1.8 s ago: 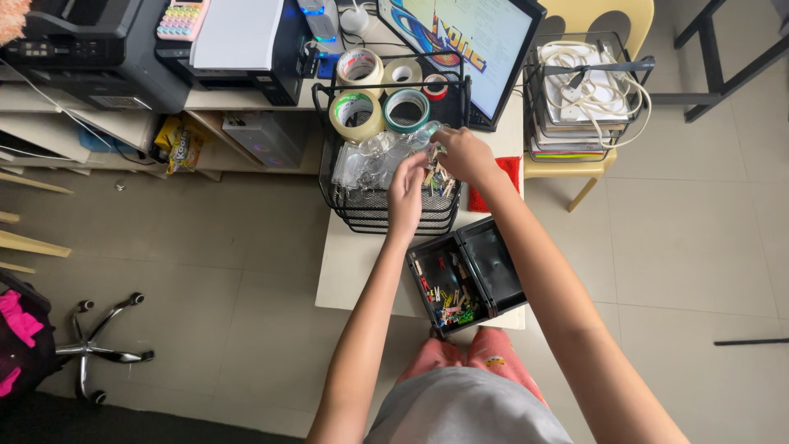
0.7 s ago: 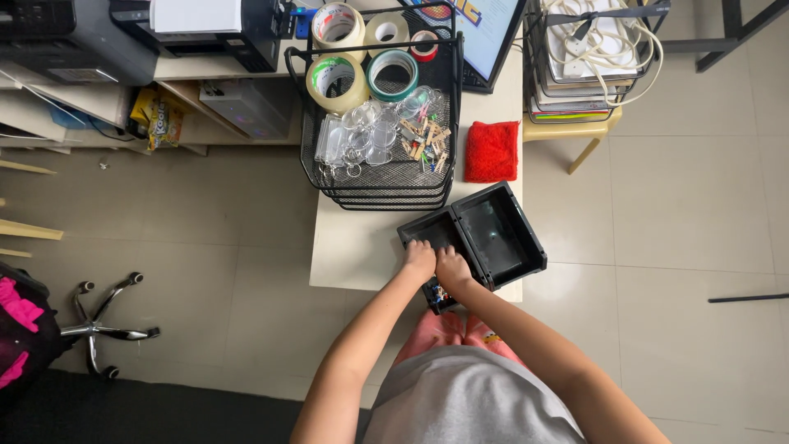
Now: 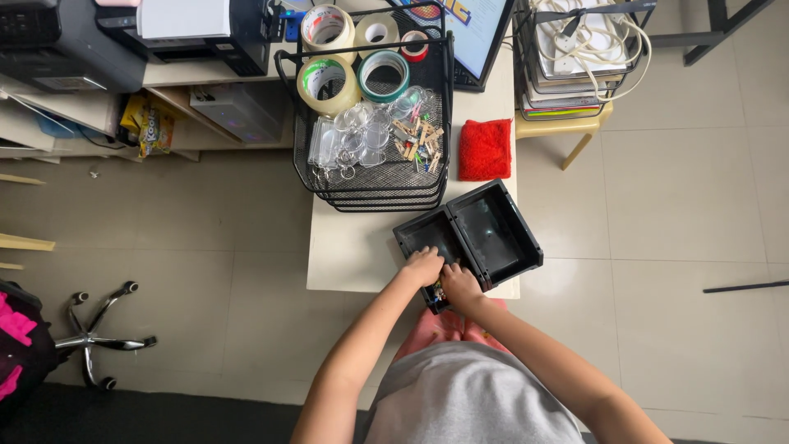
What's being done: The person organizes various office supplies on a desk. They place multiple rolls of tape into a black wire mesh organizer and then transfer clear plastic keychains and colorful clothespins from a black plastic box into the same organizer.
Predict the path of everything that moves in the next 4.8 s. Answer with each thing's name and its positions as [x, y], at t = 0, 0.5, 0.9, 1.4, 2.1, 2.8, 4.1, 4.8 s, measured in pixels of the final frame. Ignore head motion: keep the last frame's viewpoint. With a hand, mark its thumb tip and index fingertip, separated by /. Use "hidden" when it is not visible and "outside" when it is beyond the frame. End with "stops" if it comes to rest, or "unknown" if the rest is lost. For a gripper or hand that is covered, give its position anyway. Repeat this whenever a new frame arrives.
bunch of colorful clothespins: [439, 289] [441, 289] [441, 289] [443, 290] [442, 285] [442, 281] [429, 162] [412, 109]
left hand: [436, 269]/[437, 265] [439, 289]/[441, 261] [435, 289]/[440, 262] [435, 285]/[441, 262] [434, 290]/[441, 261] [436, 278]/[440, 262] [423, 160]/[426, 143] [406, 121]/[403, 109]
right hand: [452, 297]/[447, 279] [451, 283]/[451, 269] [451, 279]/[450, 265] [449, 296]/[443, 267] [442, 284]/[442, 264] [439, 291]/[441, 261] [423, 173]/[421, 145] [419, 119]/[418, 100]

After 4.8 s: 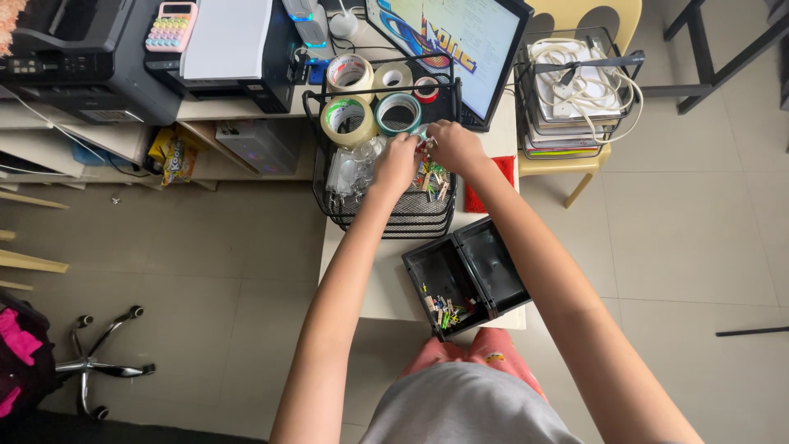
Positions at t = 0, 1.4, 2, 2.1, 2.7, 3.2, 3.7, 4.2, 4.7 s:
bunch of colorful clothespins: [427, 146] [426, 169] stops
left hand: [420, 156]/[417, 145] [422, 289]/[422, 275] [425, 291]/[425, 278] [426, 291]/[426, 278] [434, 298]/[435, 289] [448, 304]/[446, 305] [440, 314]/[443, 310] [436, 316]/[439, 311] [439, 314]/[447, 309]
right hand: [432, 154]/[431, 137] [445, 317]/[435, 304] [449, 322]/[436, 307] [451, 322]/[440, 310] [453, 313]/[453, 301] [454, 318]/[455, 299] [452, 326]/[456, 308] [439, 332]/[451, 304] [444, 338]/[452, 302]

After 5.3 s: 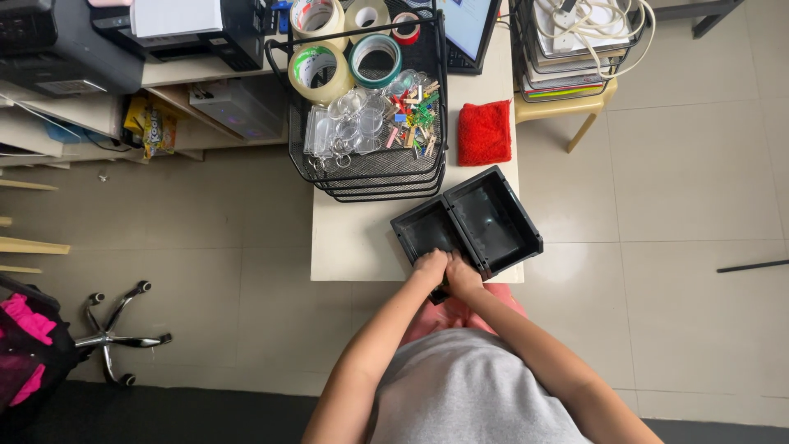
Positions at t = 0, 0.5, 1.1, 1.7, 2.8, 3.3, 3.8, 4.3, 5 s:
bunch of colorful clothespins: [445, 274] [442, 267] [441, 227] [393, 114] hidden hidden hidden hidden hidden
small bunch of clothespins: hidden hidden [438, 289] [438, 289] [438, 289] [438, 289] [445, 308] [440, 311] [430, 307]
left hand: [439, 266]/[443, 261] [435, 269]/[436, 260] [432, 228]/[432, 220] [384, 135]/[385, 118] [422, 247]/[421, 243] [423, 278]/[400, 271] [420, 279]/[413, 279] [422, 275]/[413, 276] [426, 275]/[418, 276]
right hand: [442, 288]/[447, 257] [442, 268]/[444, 254] [443, 234]/[445, 217] [403, 127]/[397, 109] [433, 256]/[433, 250] [445, 291]/[435, 285] [448, 286]/[441, 277] [438, 293]/[429, 278] [440, 288]/[431, 273]

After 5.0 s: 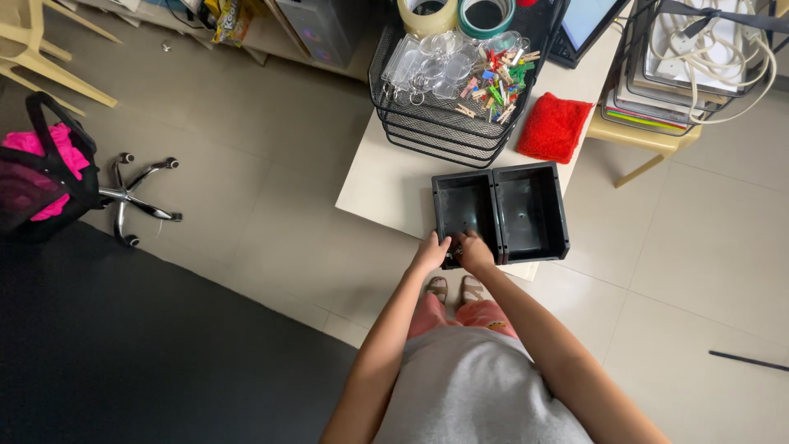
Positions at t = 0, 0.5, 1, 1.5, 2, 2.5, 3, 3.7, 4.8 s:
small bunch of clothespins: [455, 250] [448, 251] [445, 247] [446, 243] [450, 247] [451, 248] [456, 236] [478, 74] hidden
left hand: [450, 236]/[440, 236] [448, 238]/[437, 236] [447, 238]/[435, 234] [446, 239]/[435, 236] [445, 238]/[436, 233] [446, 238]/[435, 235] [430, 218]/[429, 205] [442, 98]/[459, 92] [458, 205]/[470, 207]
right hand: [458, 253]/[455, 237] [449, 259]/[458, 237] [447, 256]/[456, 234] [450, 258]/[454, 235] [457, 256]/[452, 254] [458, 263]/[455, 262] [458, 249]/[454, 247] [469, 90]/[463, 79] [466, 257]/[461, 254]

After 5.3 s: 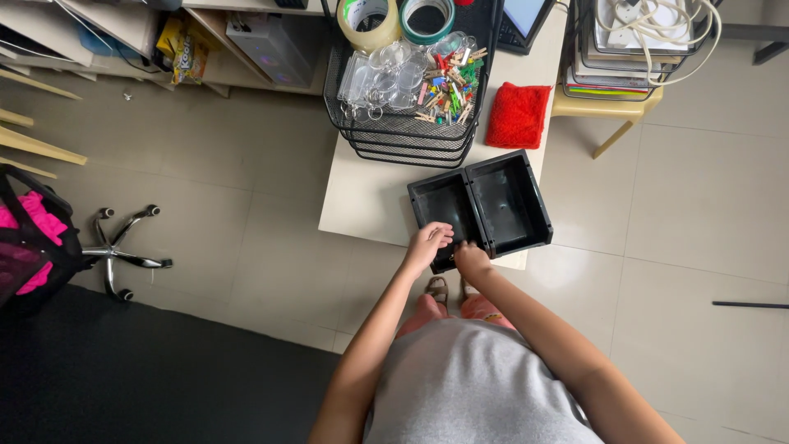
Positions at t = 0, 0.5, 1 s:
right hand: [464, 257]/[463, 248] [466, 259]/[456, 255] [454, 269]/[456, 264]

